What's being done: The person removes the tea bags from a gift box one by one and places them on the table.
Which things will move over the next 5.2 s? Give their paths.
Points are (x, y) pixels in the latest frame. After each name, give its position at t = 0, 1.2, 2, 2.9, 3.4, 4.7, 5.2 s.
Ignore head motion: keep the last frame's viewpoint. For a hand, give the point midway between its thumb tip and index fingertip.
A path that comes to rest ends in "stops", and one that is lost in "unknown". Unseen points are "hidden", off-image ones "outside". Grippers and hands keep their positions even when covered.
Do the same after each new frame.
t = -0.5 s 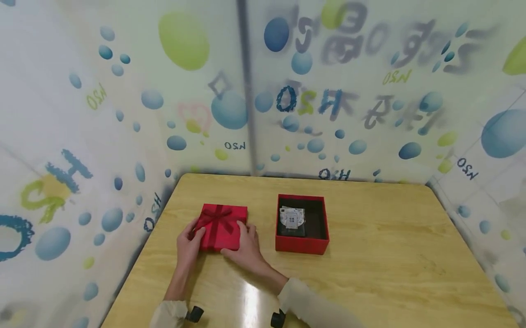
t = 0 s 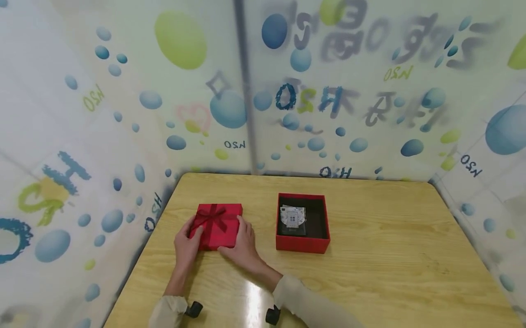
white and black tea bag packet: (293, 220) (293, 220) (284, 216) (297, 197) (337, 187) (337, 196) (338, 197)
left hand: (194, 221) (268, 199) (269, 205) (268, 201) (267, 201) (269, 208) (269, 208)
right hand: (224, 230) (292, 209) (287, 215) (299, 194) (342, 182) (342, 194) (344, 196)

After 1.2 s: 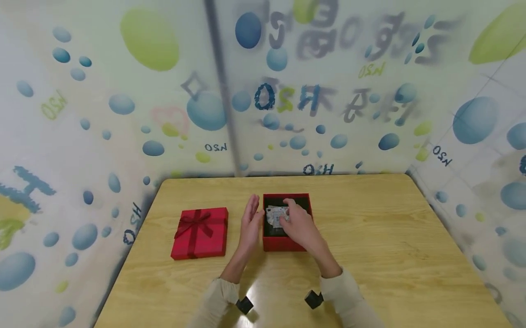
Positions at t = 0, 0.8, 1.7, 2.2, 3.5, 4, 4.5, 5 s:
white and black tea bag packet: (277, 218) (270, 217) (280, 197) (319, 184) (321, 193) (321, 194) (319, 194) (316, 193)
right hand: (277, 209) (272, 216) (283, 194) (324, 179) (326, 191) (327, 193) (328, 189) (314, 179)

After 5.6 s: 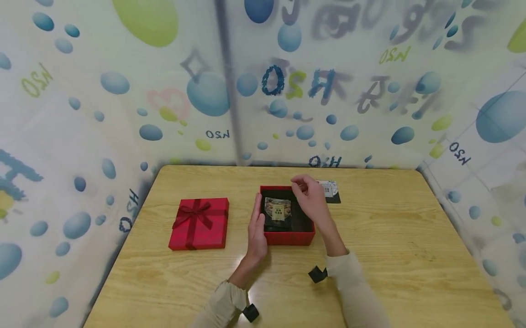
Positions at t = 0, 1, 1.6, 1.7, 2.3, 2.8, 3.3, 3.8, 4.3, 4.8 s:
yellow and black tea bag packet: (278, 213) (272, 212) (273, 217) (273, 217) (272, 213) (274, 205) (277, 201) (292, 185) (305, 181) (322, 177)
right hand: (287, 184) (271, 204) (273, 206) (272, 209) (267, 217) (271, 205) (278, 197) (295, 179) (310, 176) (325, 174)

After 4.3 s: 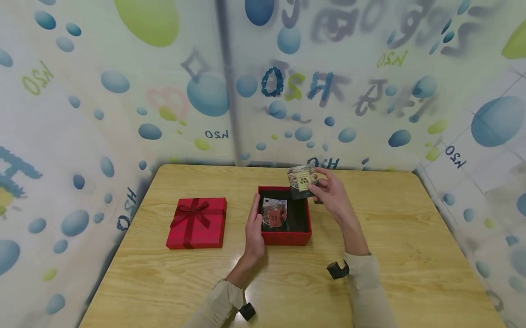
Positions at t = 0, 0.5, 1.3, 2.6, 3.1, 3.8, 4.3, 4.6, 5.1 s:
yellow and black tea bag packet: (303, 181) (322, 176) (347, 176) (351, 192) stops
right hand: (308, 177) (323, 175) (351, 178) (360, 194) (361, 195) (356, 187) (332, 186) (314, 186) (285, 194)

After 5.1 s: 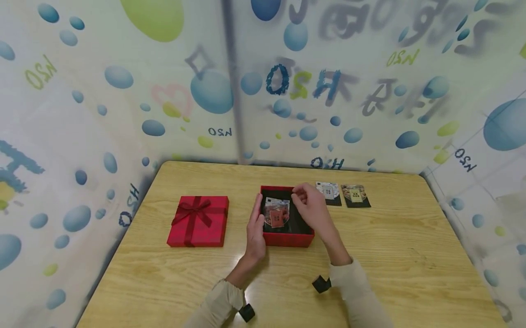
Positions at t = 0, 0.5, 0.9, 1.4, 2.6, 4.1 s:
red and black tea bag packet: (277, 217) (277, 217) (274, 217) (273, 217) (273, 215) (321, 176)
right hand: (288, 194) (271, 207) (275, 208) (275, 206) (263, 219) (323, 179)

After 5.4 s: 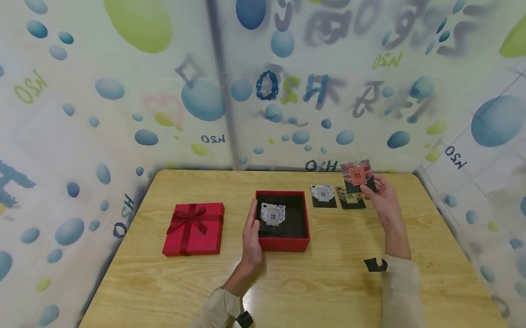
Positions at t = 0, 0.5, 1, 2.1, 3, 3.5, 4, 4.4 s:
red and black tea bag packet: (358, 177) (374, 183) (379, 193) (377, 197) stops
right hand: (359, 180) (375, 185) (383, 195) (386, 200) (332, 184) (283, 200) (270, 214) (270, 212)

